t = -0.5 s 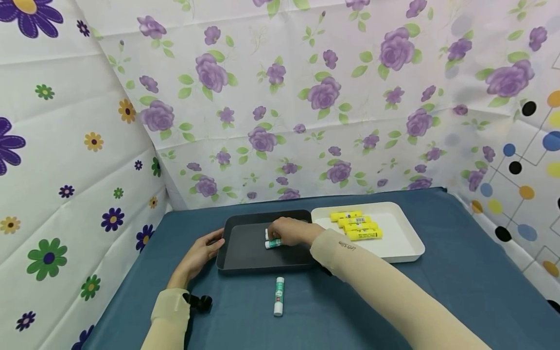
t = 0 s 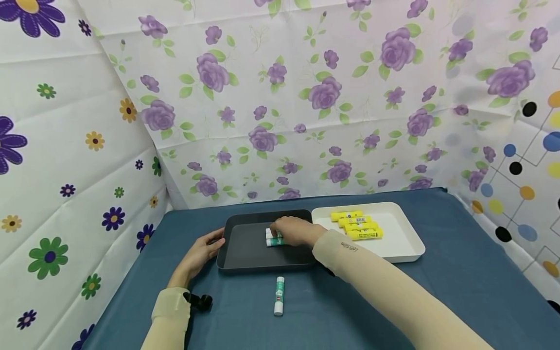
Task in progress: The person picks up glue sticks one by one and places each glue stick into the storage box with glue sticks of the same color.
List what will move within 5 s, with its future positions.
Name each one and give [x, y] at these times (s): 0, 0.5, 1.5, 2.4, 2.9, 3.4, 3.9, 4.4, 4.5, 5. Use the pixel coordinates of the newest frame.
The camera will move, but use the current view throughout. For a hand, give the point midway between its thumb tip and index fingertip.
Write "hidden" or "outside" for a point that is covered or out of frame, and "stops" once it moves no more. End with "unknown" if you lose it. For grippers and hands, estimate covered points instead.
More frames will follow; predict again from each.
right hand: [275, 238] [277, 231] [276, 248] [275, 273] [275, 284] [273, 289] [273, 295] stops

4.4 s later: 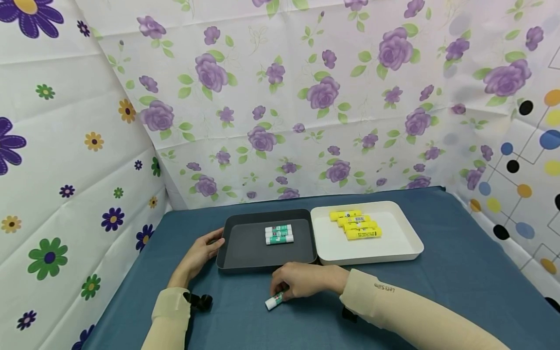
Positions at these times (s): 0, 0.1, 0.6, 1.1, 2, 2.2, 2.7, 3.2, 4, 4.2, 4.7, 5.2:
white and green glue stick: [278, 298] [279, 298] [277, 296] [277, 281] [281, 251] [281, 247] [277, 240] [275, 237] [276, 239] [276, 240] [278, 244] [278, 245]
right hand: [274, 296] [274, 296] [272, 294] [272, 278] [277, 249] [276, 245] [271, 238] [270, 235] [270, 235] [270, 235] [274, 240] [273, 242]

